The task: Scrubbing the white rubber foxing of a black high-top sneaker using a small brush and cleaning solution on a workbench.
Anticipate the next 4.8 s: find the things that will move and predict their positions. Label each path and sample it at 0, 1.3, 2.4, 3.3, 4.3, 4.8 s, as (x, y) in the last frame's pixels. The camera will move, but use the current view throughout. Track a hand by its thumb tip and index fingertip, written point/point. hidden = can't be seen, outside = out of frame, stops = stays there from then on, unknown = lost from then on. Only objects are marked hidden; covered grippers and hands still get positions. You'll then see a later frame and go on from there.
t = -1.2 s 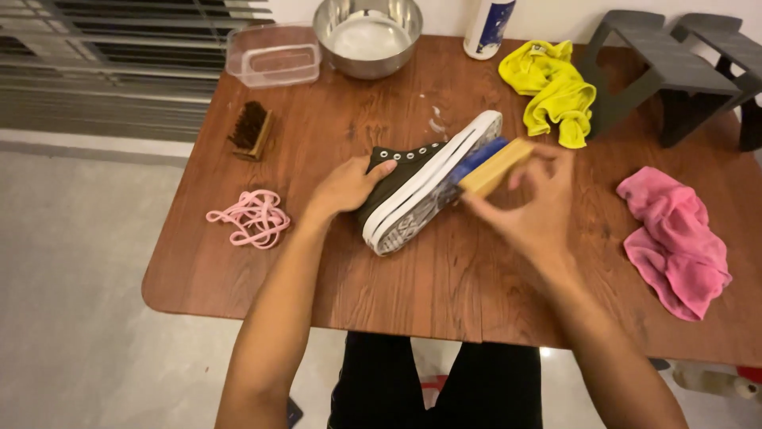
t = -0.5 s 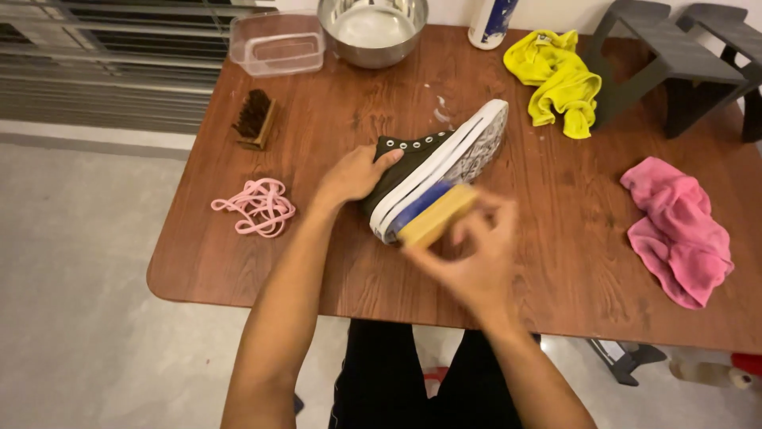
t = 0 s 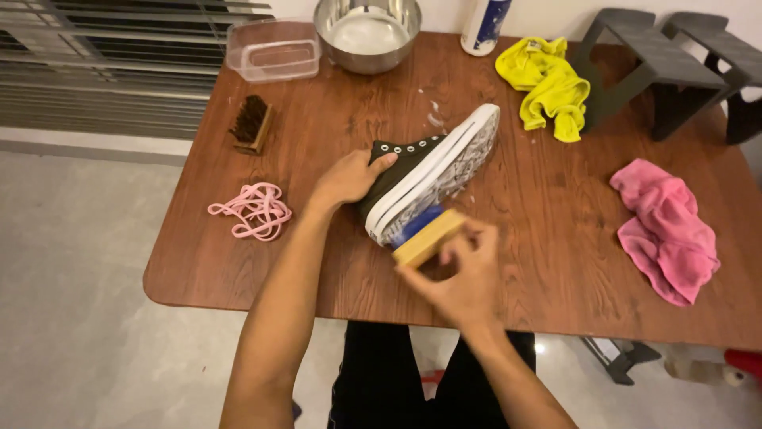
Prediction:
black high-top sneaker: (424, 175) (418, 175) (423, 176) (484, 119) (474, 154) (416, 115)
wooden brush with blue bristles: (426, 236) (456, 175) (539, 132) (532, 182) (514, 212) (561, 142)
left hand: (394, 155)/(381, 174) (399, 155)/(380, 174) (393, 145)/(378, 170) (413, 163)/(401, 161) (410, 151)/(412, 126) (426, 158)/(421, 131)
right hand: (402, 272)/(451, 265) (433, 213)/(480, 196) (550, 137)/(566, 142) (566, 195)/(543, 141) (530, 217)/(510, 153) (565, 164)/(588, 103)

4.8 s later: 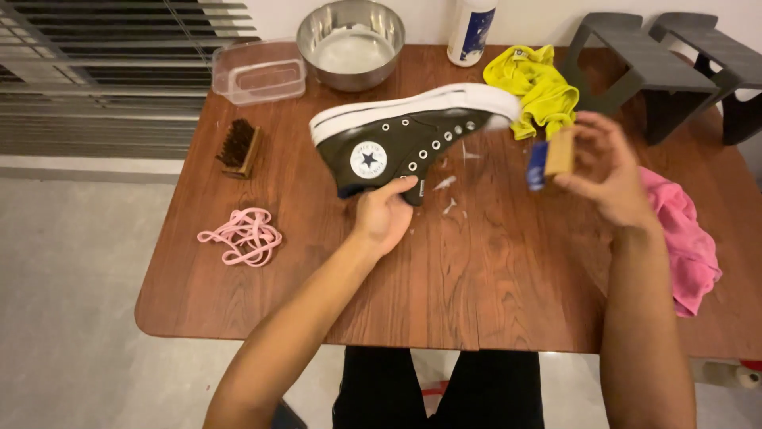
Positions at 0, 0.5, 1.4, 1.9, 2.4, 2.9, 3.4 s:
black high-top sneaker: (402, 135) (410, 156) (425, 167) (420, 171) (421, 177) (420, 174) (414, 173)
wooden brush with blue bristles: (551, 157) (539, 149) (501, 119) (486, 121) (463, 128) (464, 127) (470, 114)
left hand: (413, 179)/(409, 150) (437, 181)/(428, 175) (452, 199)/(426, 175) (453, 198)/(433, 174) (452, 199)/(438, 178) (459, 194)/(434, 173) (449, 194)/(427, 172)
right hand: (557, 181)/(578, 118) (549, 161)/(574, 125) (486, 119)/(512, 89) (461, 142)/(487, 86) (432, 152)/(446, 107) (443, 149)/(460, 104) (444, 135)/(455, 93)

